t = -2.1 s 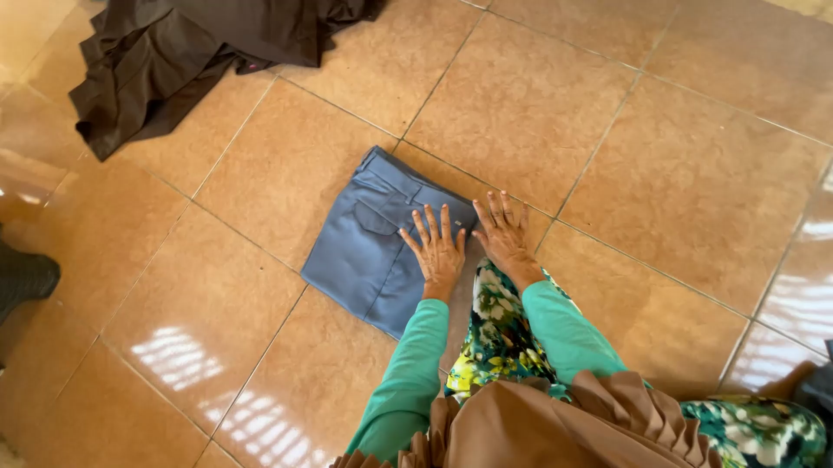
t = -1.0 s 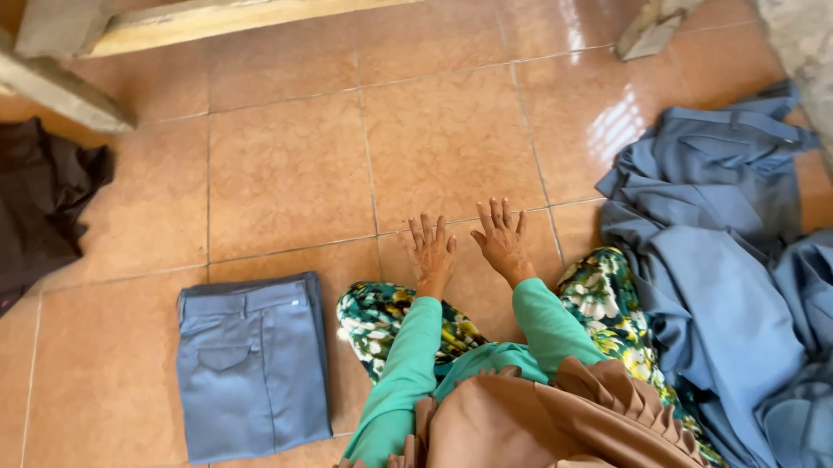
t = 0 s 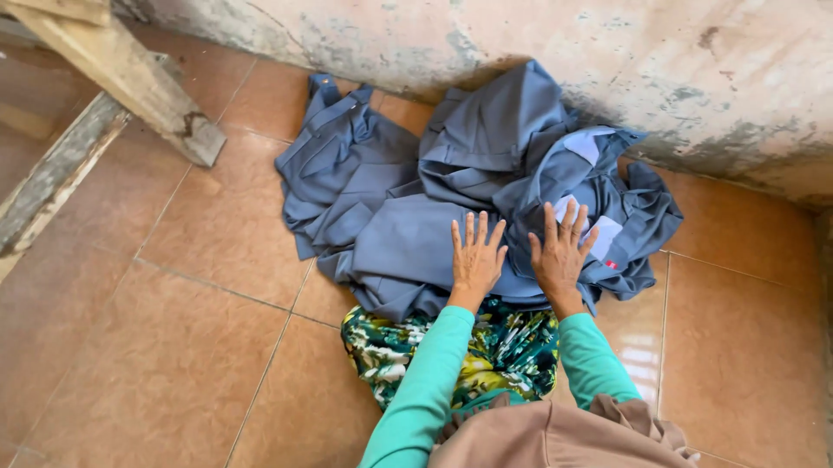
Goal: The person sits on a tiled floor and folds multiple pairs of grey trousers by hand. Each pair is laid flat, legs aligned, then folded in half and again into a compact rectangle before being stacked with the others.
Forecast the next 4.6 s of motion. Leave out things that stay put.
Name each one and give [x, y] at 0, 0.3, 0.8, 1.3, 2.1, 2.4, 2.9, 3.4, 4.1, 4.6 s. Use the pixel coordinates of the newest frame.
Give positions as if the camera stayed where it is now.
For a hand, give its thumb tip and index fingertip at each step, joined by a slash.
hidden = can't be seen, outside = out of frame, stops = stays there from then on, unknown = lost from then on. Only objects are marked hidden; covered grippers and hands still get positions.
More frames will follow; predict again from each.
grey-blue trousers: [592, 208] [582, 212] [531, 228] [513, 235] [492, 224] [486, 234] [476, 228] [477, 241] [462, 238] [397, 244]
left hand: [507, 248]/[503, 220] [532, 231]/[511, 217] [371, 233]/[374, 221] [355, 233]/[324, 204] [351, 282]/[351, 279] [355, 295]/[341, 293] [316, 314]/[329, 305] [310, 322]/[306, 317] [310, 299]/[270, 294] [248, 370]/[213, 378]
right hand: [530, 235]/[548, 204] [524, 248]/[520, 244] [463, 258]/[448, 252] [459, 333]/[437, 285] [424, 168]/[427, 169] [385, 236]/[386, 230] [371, 265]/[362, 256] [362, 325]/[354, 314] [451, 299]/[437, 297] [350, 287]/[346, 291]

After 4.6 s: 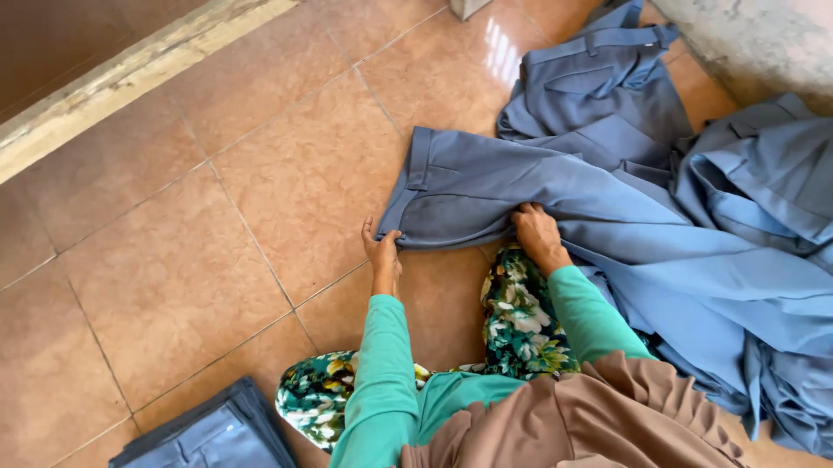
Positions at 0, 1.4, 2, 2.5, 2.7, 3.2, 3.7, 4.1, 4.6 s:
grey-blue trousers: [592, 214] [365, 245] [305, 273] [304, 269] [298, 272] [258, 253] [277, 286] [270, 282] [288, 270]
left hand: [400, 228]/[368, 214] [322, 277]/[334, 285] [290, 322]/[306, 326] [322, 286]/[346, 276] [290, 290]/[313, 277] [189, 290]/[207, 267] [259, 334]/[273, 350] [286, 328]/[283, 344] [311, 308]/[313, 324]
right hand: [521, 222]/[513, 221] [415, 271]/[416, 274] [382, 286]/[379, 288] [419, 303]/[411, 296] [424, 315]/[417, 301] [433, 220]/[428, 218] [437, 276]/[447, 260] [415, 269]/[420, 255] [445, 251]/[453, 230]

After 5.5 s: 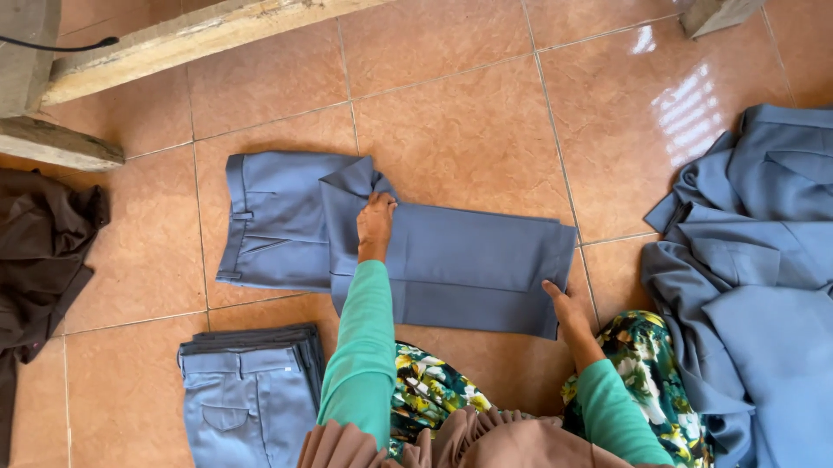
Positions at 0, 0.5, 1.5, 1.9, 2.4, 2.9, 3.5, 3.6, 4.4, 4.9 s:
grey-blue trousers: [394, 250] [386, 245] [431, 265] [501, 266] [429, 247] [424, 250] [488, 267] [514, 267] [480, 268] [476, 269]
left hand: [395, 205]/[391, 203] [378, 202]/[374, 200] [475, 283]/[466, 269] [584, 308]/[582, 285] [409, 271]/[431, 270] [423, 290]/[410, 276] [504, 321]/[503, 293] [543, 330]/[543, 301] [415, 297]/[413, 298] [430, 311]/[405, 305]
right hand: [538, 280]/[552, 278] [539, 280]/[544, 278] [631, 301]/[637, 271] [742, 314]/[750, 279] [481, 270]/[494, 238] [564, 298]/[586, 278] [615, 300]/[633, 264] [613, 301]/[636, 260] [518, 331]/[525, 299] [516, 358]/[522, 314]

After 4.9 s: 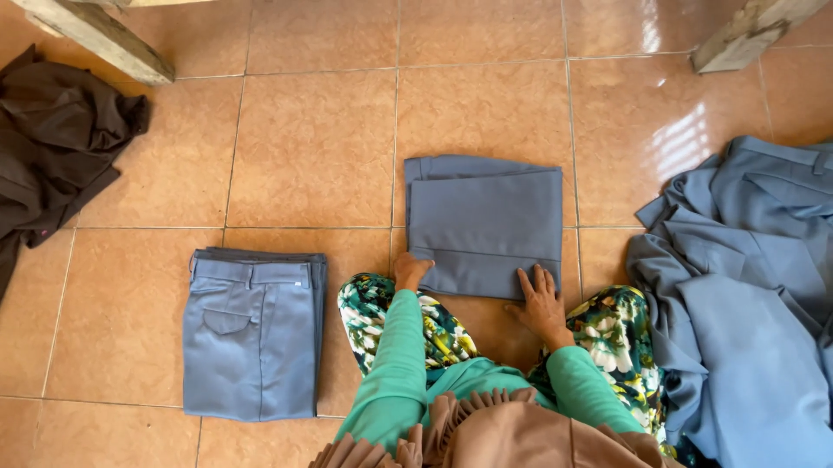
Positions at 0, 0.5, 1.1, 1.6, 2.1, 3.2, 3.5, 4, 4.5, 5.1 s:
grey-blue trousers: [484, 227] [449, 244] [475, 219] [472, 224] [469, 255] [256, 335] [259, 332] [244, 340] stops
left hand: [433, 263]/[410, 255] [418, 273]/[410, 266] [507, 273]/[503, 290] [482, 277]/[467, 282] [468, 306]/[452, 306] [260, 413]/[238, 424] [276, 408]/[250, 423] [235, 381]/[204, 385] [290, 321]/[264, 309] [320, 278]/[294, 263]
right hand: [508, 308]/[520, 270] [511, 304]/[503, 272] [501, 293]/[514, 279] [494, 281]/[504, 277] [533, 233]/[547, 242] [311, 292]/[324, 271] [308, 293]/[321, 271] [292, 281]/[273, 258] [300, 318]/[277, 295] [334, 273]/[318, 247]

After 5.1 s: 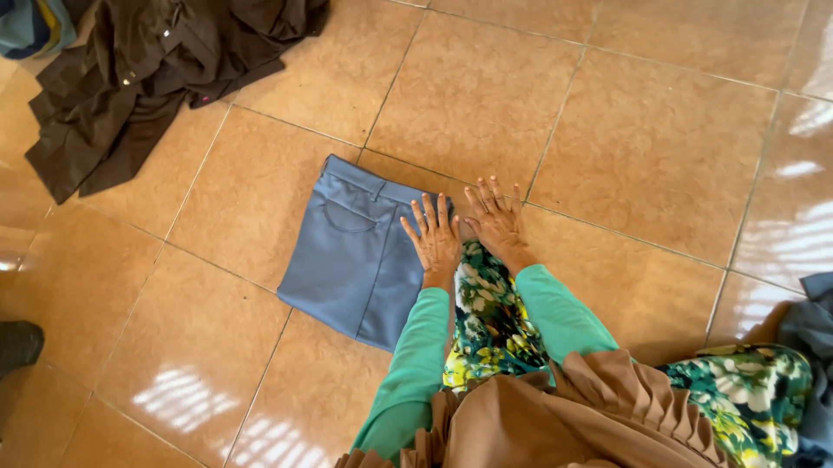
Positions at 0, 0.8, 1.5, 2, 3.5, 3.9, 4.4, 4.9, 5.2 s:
left hand: [457, 216]/[440, 193] [588, 221]/[585, 192] outside outside outside outside outside [742, 298]/[716, 315] [751, 326]/[715, 295]
right hand: [465, 218]/[465, 187] [595, 229]/[620, 201] outside outside outside outside outside [760, 346]/[758, 337] [802, 378]/[793, 359]

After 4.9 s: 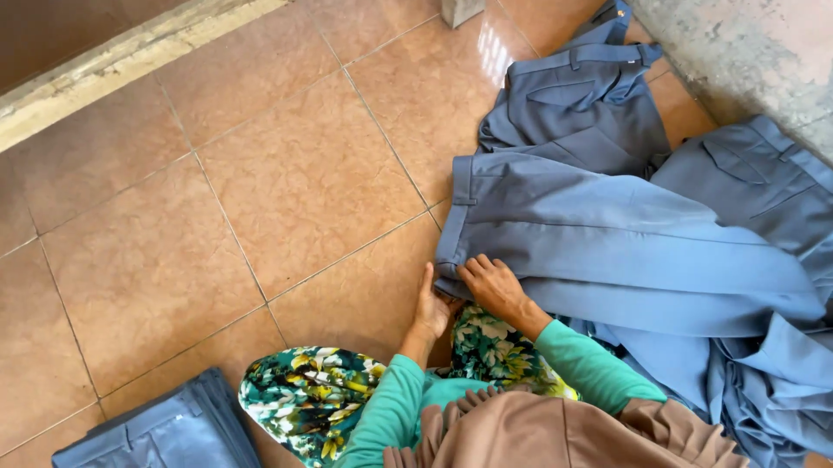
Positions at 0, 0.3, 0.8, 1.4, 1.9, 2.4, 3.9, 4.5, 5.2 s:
grey-blue trousers: [625, 247] [626, 248] [630, 245] [633, 252] [593, 229] [543, 213] [326, 258] [287, 288] [279, 292]
left hand: [427, 260]/[445, 267] [460, 260]/[434, 251] [454, 250]/[451, 251] [432, 254]/[447, 261] [427, 230]/[395, 217] [370, 241]/[343, 233] [274, 308]/[290, 311] [243, 342]/[221, 365] [347, 310]/[346, 306]
right hand: [467, 276]/[462, 271] [487, 290]/[472, 283] [637, 262]/[629, 260] [606, 320]/[608, 303] [587, 285]/[578, 259] [500, 245]/[490, 229] [383, 272]/[385, 275] [409, 285]/[403, 285] [381, 265]/[382, 269]

